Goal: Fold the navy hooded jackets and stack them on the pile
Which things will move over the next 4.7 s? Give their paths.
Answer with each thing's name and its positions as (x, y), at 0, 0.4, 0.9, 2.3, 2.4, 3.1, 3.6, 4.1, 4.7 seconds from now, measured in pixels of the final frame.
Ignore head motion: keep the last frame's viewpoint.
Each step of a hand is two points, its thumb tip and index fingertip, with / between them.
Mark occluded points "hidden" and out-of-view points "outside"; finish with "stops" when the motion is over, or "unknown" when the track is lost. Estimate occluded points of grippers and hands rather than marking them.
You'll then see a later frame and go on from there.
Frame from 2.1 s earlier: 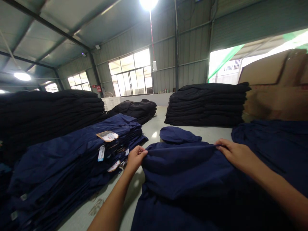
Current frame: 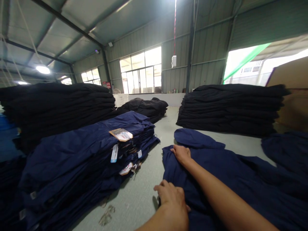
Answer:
navy hooded jacket: (207, 183) (213, 195) (210, 203) (228, 228) (230, 227) (233, 225) (241, 226) (236, 222) (240, 226)
left hand: (187, 211)/(180, 194) (192, 189)/(189, 169) (196, 190)/(192, 173) (213, 210)/(204, 186) (246, 220)/(237, 193) (296, 228)/(266, 193) outside outside outside
right hand: (172, 146)/(174, 149) (201, 171)/(195, 158) (225, 197)/(218, 178) (297, 226)/(269, 196) (293, 215)/(269, 189) outside outside outside outside/(275, 194)

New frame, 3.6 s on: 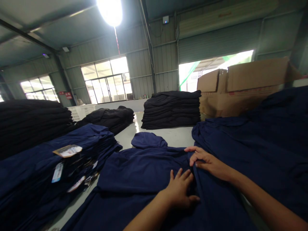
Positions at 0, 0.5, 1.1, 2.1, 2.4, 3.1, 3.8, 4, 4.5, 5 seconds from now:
left hand: (198, 198)/(197, 173) (215, 217)/(207, 196) (181, 183)/(185, 174) (153, 182)/(150, 175) (145, 189)/(150, 185) (138, 180)/(144, 170) (104, 165)/(106, 162) (121, 159)/(124, 156) (137, 170)/(135, 160) (139, 174)/(131, 163)
right hand: (192, 163)/(190, 166) (201, 165)/(196, 159) (188, 177)/(183, 162) (193, 173)/(184, 159) (183, 180)/(175, 166) (182, 184)/(174, 174) (193, 187)/(177, 185) (185, 184)/(178, 183) (189, 154)/(182, 155) (188, 144)/(188, 147)

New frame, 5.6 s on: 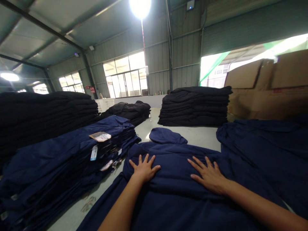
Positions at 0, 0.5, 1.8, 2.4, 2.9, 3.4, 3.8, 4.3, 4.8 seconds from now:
navy hooded jacket: (174, 185) (176, 196) (169, 169) (172, 179) (174, 172) (173, 176) stops
left hand: (161, 165)/(155, 156) (162, 171)/(154, 162) (158, 142)/(156, 141) (158, 157)/(162, 148) (169, 177)/(179, 181) (169, 168)/(159, 166) (169, 161)/(157, 161) (161, 156)/(158, 158) (161, 154)/(155, 158)
right hand: (189, 175)/(187, 161) (194, 183)/(191, 168) (181, 143)/(178, 143) (183, 151)/(179, 138) (193, 160)/(178, 155) (195, 170)/(177, 163) (194, 170)/(176, 165) (196, 169)/(179, 160) (201, 166)/(190, 166)

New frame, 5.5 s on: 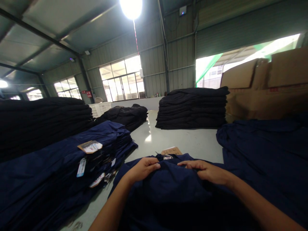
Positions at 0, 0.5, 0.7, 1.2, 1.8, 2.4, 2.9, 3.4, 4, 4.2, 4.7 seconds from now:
navy hooded jacket: (172, 194) (172, 192) (172, 194) (173, 195) (173, 195) (171, 195) (172, 198) (175, 198) (176, 179) (177, 184) (193, 230)
left hand: (161, 165)/(155, 171) (151, 160)/(148, 162) (150, 162)/(152, 159) (166, 193)/(160, 163) (164, 173)/(163, 163) (152, 175)/(150, 159) (147, 182)/(144, 169) (148, 170)/(148, 166) (148, 138)/(150, 137) (148, 144)/(147, 144) (141, 177)/(141, 174)
right hand: (198, 177)/(189, 178) (194, 157)/(187, 151) (195, 160)/(191, 158) (182, 176)/(182, 163) (180, 174)/(179, 163) (187, 173)/(187, 159) unknown

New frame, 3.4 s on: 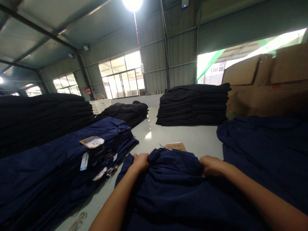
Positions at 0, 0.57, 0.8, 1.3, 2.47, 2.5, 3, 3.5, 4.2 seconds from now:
navy hooded jacket: (176, 191) (177, 173) (178, 178) (194, 220) (199, 222) (199, 222) (202, 230) (199, 229) (192, 209)
left hand: (149, 165)/(149, 161) (150, 134)/(151, 133) (150, 140)/(149, 139) (143, 170)/(143, 168) outside/(153, 221) outside/(153, 223) outside/(163, 230) (169, 218)/(165, 190) (154, 194)/(147, 175)
right hand: (206, 175)/(200, 173) (195, 136)/(195, 136) (201, 143)/(201, 142) (231, 178)/(219, 171) outside/(225, 222) outside/(226, 224) outside (208, 219)/(200, 191) (206, 199)/(200, 180)

